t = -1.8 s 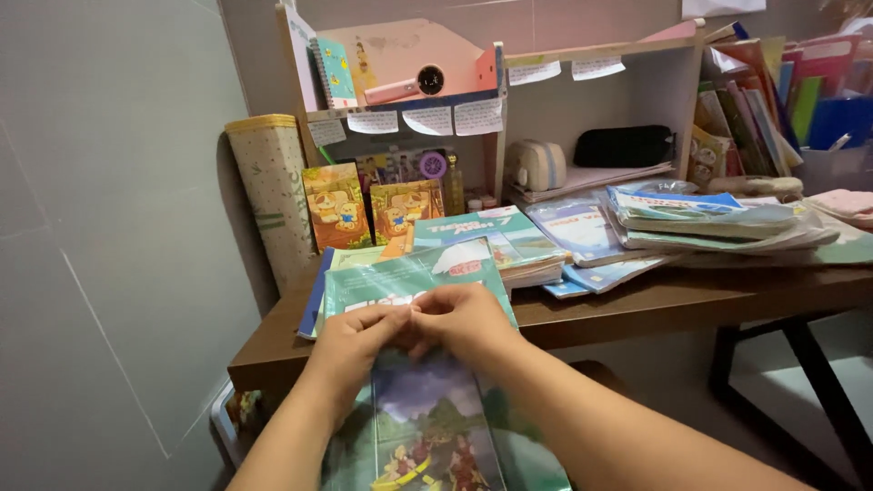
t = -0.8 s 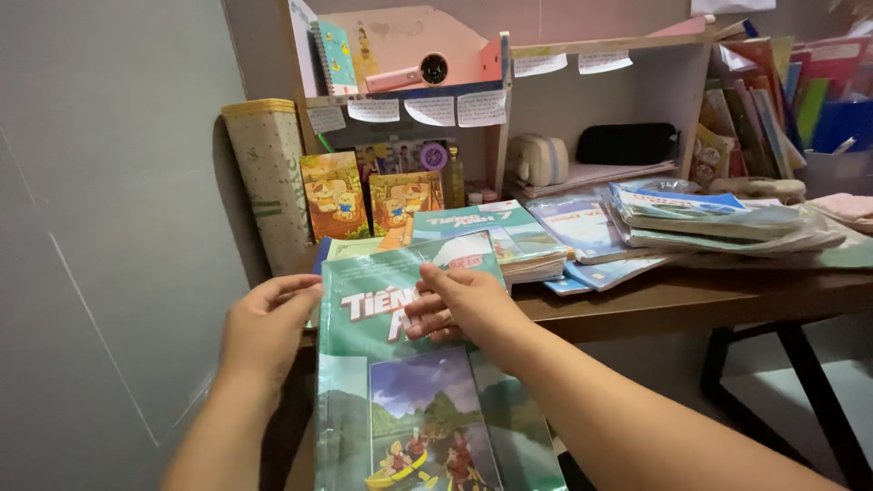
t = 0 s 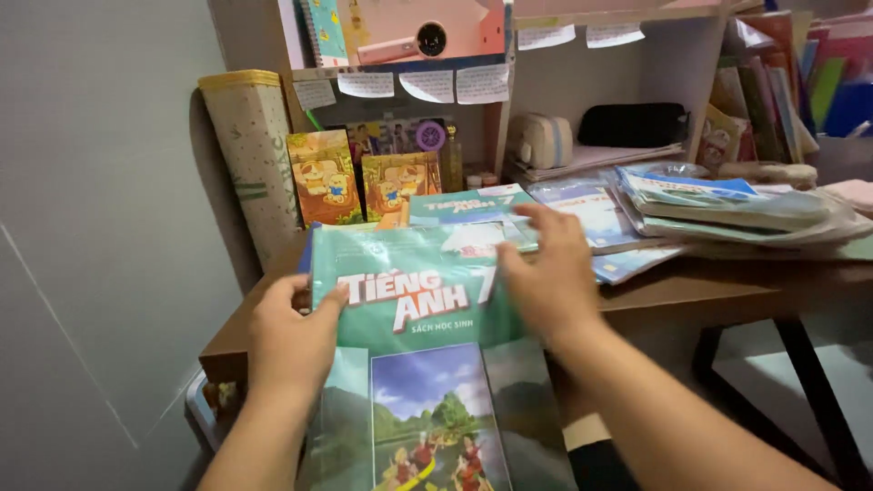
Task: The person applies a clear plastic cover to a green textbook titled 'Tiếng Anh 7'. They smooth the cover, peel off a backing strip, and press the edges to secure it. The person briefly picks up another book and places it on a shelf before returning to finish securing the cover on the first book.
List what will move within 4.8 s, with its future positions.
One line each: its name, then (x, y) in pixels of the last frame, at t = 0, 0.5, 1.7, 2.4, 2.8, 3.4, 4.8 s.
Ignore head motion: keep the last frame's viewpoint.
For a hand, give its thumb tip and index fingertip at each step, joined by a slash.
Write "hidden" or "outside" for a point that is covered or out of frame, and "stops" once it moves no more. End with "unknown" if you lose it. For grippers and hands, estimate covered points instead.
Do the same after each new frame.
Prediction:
green Tiếng Anh 7 textbook with torn white patch: (430, 366) (427, 221) (461, 241) (461, 242) (466, 244) (464, 240) (492, 179)
pale green booklet with blue spine: (308, 250) (308, 250) (308, 250) (365, 193) (349, 172) (194, 188) (655, 79)
left hand: (344, 290)/(319, 285) (355, 196)/(334, 150) (365, 223)/(361, 225) (328, 241)/(322, 257) (292, 226)/(295, 239) (78, 175)/(88, 185) (582, 85)/(583, 97)
right hand: (500, 252)/(511, 211) (502, 148)/(499, 129) (428, 219)/(424, 202) (425, 227)/(419, 208) (427, 230)/(421, 211) (422, 233)/(414, 217) (706, 165)/(682, 151)

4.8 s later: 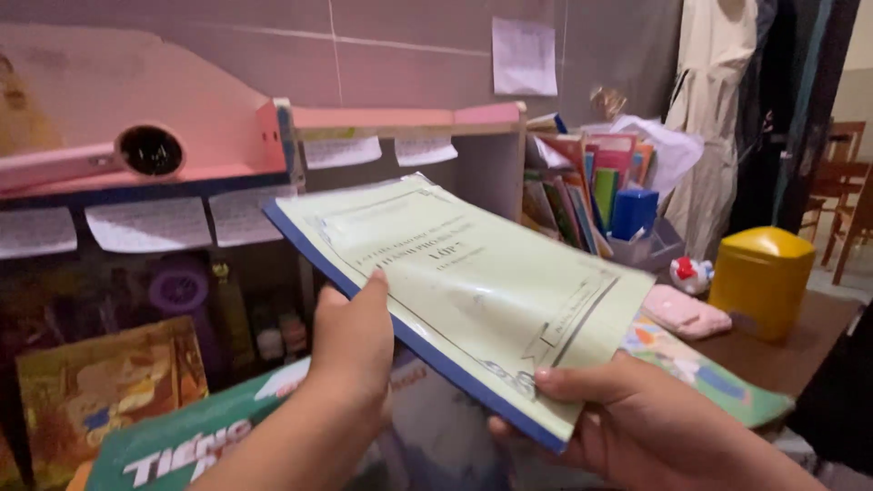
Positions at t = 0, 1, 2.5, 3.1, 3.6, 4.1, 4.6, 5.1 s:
green Tiếng Anh 7 textbook with torn white patch: (239, 457) (239, 457) (239, 457) (239, 457) (239, 457) (239, 457) (306, 407) (266, 487)
pale green booklet with blue spine: (464, 286) (446, 111) (443, 108) (423, 103) (407, 102) (433, 124) hidden hidden
left hand: (372, 277)/(380, 281) (380, 108)/(386, 118) (405, 115)/(433, 116) (357, 116)/(379, 110) (354, 90)/(363, 107) (340, 227)/(346, 240) (209, 321)/(222, 324) (92, 428)/(101, 418)
right hand: (546, 384)/(511, 344) (607, 152)/(571, 172) (580, 306)/(562, 322) (579, 307)/(568, 316) (574, 300)/(564, 309) (573, 310)/(563, 321) (412, 390)/(432, 381) (386, 465)/(399, 410)

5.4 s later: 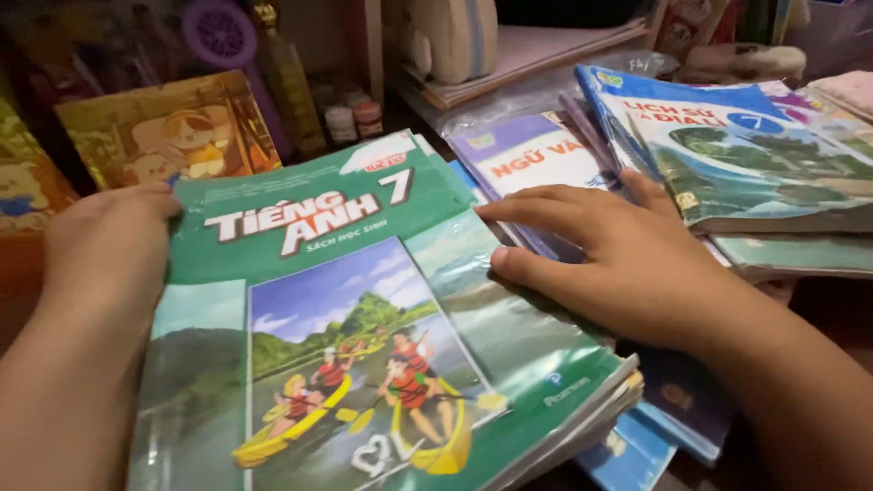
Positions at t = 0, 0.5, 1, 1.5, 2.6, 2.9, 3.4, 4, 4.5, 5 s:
green Tiếng Anh 7 textbook with torn white patch: (348, 307) (396, 328) (385, 345) (408, 354) (406, 345) stops
left hand: (161, 203)/(167, 195) (226, 223)/(230, 199) (292, 240)/(296, 208) (322, 236)/(313, 216) (326, 235)/(326, 218) stops
right hand: (501, 263)/(486, 224) (478, 207)/(453, 183) (363, 213)/(355, 202) (374, 211)/(359, 223) (404, 193)/(373, 221) (406, 191)/(375, 223) (402, 189)/(378, 222) (398, 195)/(381, 223) (393, 195)/(383, 224) (400, 190)/(380, 225)

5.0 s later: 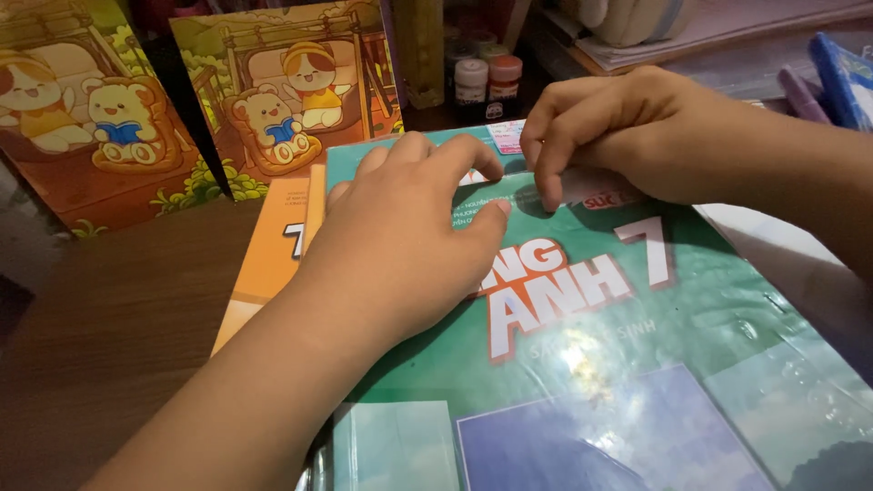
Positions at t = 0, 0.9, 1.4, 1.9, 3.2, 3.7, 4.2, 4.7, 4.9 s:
green Tiếng Anh 7 textbook with torn white patch: (573, 382) (573, 385) (572, 384) (577, 386) (565, 368) (531, 341) (486, 376) stops
green Tiếng Anh 7 textbook with pink name label: (457, 136) (457, 136) (457, 136) (479, 141) (500, 101) (715, 139) (801, 59) outside outside
left hand: (497, 212)/(487, 181) (496, 214)/(490, 183) (501, 212)/(468, 181) (498, 212)/(458, 178) (476, 176)/(447, 160) (378, 96)/(396, 150) (364, 174)/(365, 193) (403, 210)/(389, 166) (407, 205)/(401, 186)
right hand: (602, 161)/(567, 208) (614, 166)/(579, 213) (595, 125)/(551, 123) (606, 111)/(585, 134) (619, 83)/(572, 86) outside unknown

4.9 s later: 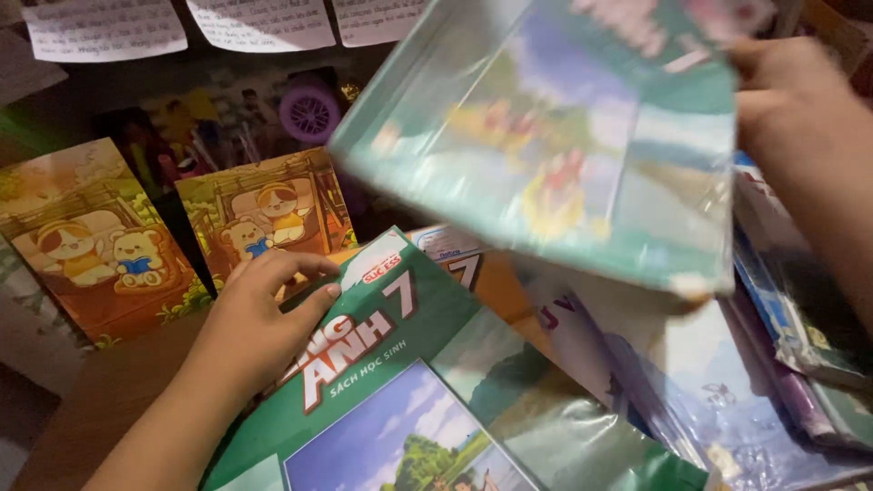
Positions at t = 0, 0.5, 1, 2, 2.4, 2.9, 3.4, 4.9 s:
green Tiếng Anh 7 textbook with torn white patch: (396, 416) (597, 426) stops
green Tiếng Anh 7 textbook with pink name label: (559, 116) (343, 376) (375, 403) (355, 416) (357, 413) (362, 404) stops
left hand: (332, 294)/(332, 280) (226, 240)/(279, 219) (250, 244)/(295, 224) (367, 302)/(382, 292) (362, 294)/(383, 293) (372, 291)/(383, 294) (374, 290)/(390, 285) (350, 256)/(367, 252)
right hand: (713, 60)/(690, 49) (495, 243)/(457, 219) (492, 245)/(452, 223) (469, 261)/(447, 259) (466, 256)/(445, 257) (464, 250)/(446, 253) (465, 246)/(444, 251) (466, 239)/(433, 213)

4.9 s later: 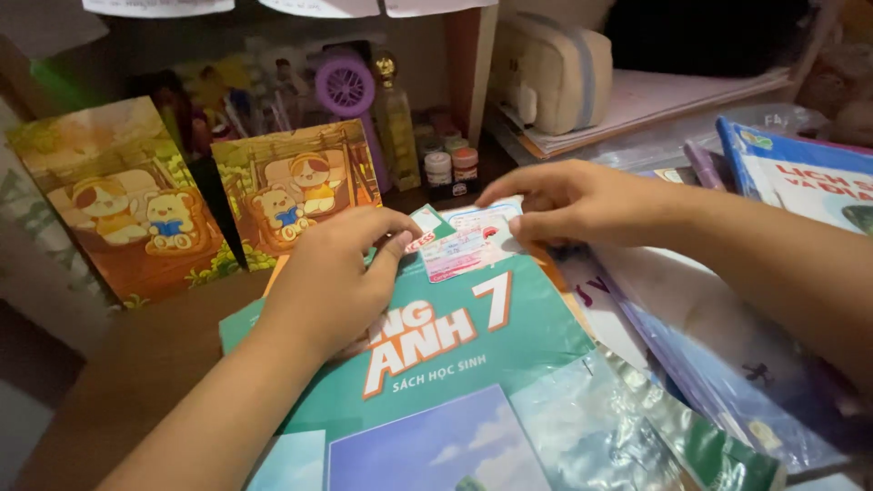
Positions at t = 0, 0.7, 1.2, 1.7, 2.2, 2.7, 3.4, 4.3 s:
green Tiếng Anh 7 textbook with pink name label: (426, 405) (444, 420) (447, 421) (447, 430) (441, 422) (446, 415) (443, 403) (438, 404)
left hand: (399, 243)/(416, 238) (408, 269)/(408, 269) (408, 269)/(408, 270) (415, 277)/(418, 260) (417, 291)/(420, 295) (422, 314)/(422, 288) (425, 285)/(432, 279) (422, 288)/(428, 277)
right hand: (522, 230)/(483, 200) (453, 287)/(446, 285) (450, 288)/(465, 284) (470, 227)/(456, 233) (494, 205)/(477, 212) (496, 204)/(478, 213) (496, 196)/(478, 202) (494, 199)/(475, 205)

